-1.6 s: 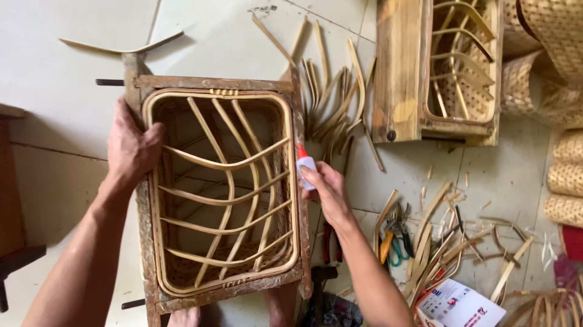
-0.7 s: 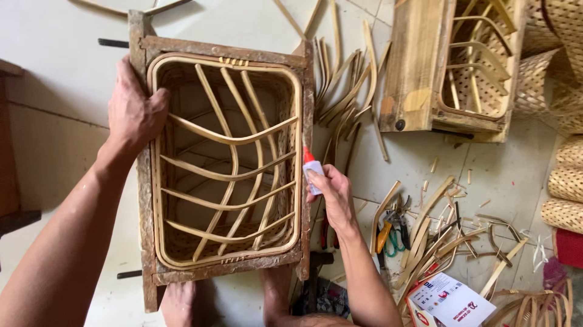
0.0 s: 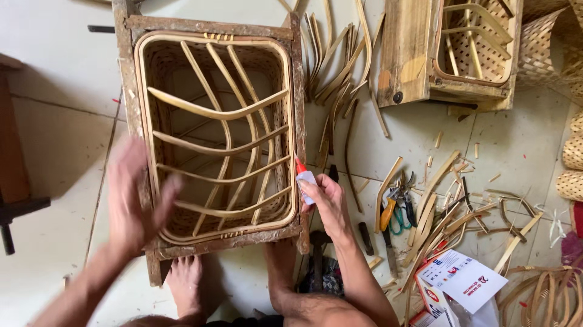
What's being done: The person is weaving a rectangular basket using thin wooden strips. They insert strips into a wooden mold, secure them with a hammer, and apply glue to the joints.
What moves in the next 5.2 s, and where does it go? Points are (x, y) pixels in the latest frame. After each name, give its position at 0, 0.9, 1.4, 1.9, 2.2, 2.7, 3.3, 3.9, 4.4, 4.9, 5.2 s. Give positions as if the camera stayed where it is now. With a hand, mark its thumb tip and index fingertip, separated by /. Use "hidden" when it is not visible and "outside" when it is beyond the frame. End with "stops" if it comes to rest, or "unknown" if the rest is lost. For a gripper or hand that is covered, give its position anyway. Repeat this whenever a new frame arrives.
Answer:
small glue bottle with red nozzle: (306, 183) (307, 234) (314, 230) (309, 212) (305, 211) (283, 215) (260, 213) (235, 216) (254, 208) (373, 205) (367, 181)
left hand: (179, 181)/(142, 151) (196, 251)/(187, 228) (201, 233)/(175, 207) (174, 217)/(152, 185) (174, 215)/(154, 182) (174, 216)/(157, 184) (170, 214)/(153, 183) (168, 213)/(154, 183) (168, 216)/(149, 190) (224, 233)/(217, 198) (197, 233)/(182, 196)
right hand: (306, 183)/(307, 188) (305, 233)/(308, 239) (314, 240)/(322, 215) (320, 219)/(317, 198) (317, 218)/(313, 197) (301, 221)/(295, 200) (283, 218)/(274, 196) (261, 220)/(250, 199) (268, 213)/(267, 193) (360, 204)/(369, 200) (352, 197)/(370, 189)

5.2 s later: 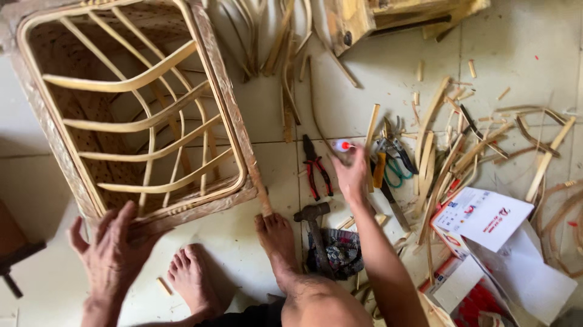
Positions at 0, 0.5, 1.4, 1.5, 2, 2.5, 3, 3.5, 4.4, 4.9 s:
small glue bottle with red nozzle: (342, 145) (342, 145) (342, 145) (342, 145) (342, 145) (342, 145) (338, 141) (290, 167) (205, 188) (165, 207)
red and black handled pliers: hidden (314, 157) (144, 183) (143, 184) (141, 187) (306, 174) (280, 156) stops
left hand: (165, 233)/(130, 201) (163, 228)/(173, 240) (162, 203)/(176, 224) (162, 203)/(177, 222) (165, 201)/(185, 216) (113, 230)/(59, 219) (101, 219)/(109, 211) (106, 225)/(99, 209) (106, 220)/(89, 210) (108, 218)/(91, 209)
right hand: (334, 159)/(351, 146) (316, 167)/(326, 163) (220, 172)/(222, 165) (217, 170)/(221, 163) (225, 168)/(215, 156) (321, 182)/(336, 186) (333, 146)/(352, 139) (299, 172)/(302, 156) (261, 186)/(240, 167) (225, 202)/(204, 182)

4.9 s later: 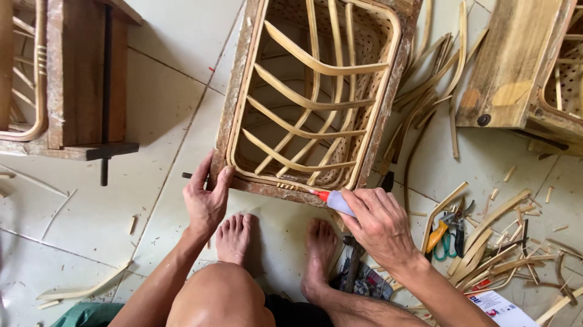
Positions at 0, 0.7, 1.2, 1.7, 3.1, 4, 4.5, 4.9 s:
small glue bottle with red nozzle: (338, 202) (306, 192) (293, 182) (245, 126) (267, 53) outside outside outside
left hand: (228, 169)/(213, 152) (212, 165)/(217, 151) (221, 166)/(221, 150) (242, 172)/(226, 151) (244, 168)/(231, 148) (241, 165)/(228, 145) (239, 164)/(227, 144) (233, 163)/(226, 146)
right hand: (343, 215)/(345, 191) (322, 204)/(318, 180) (307, 187)/(305, 166) (266, 115)/(249, 108) (276, 47)/(266, 38) outside outside outside

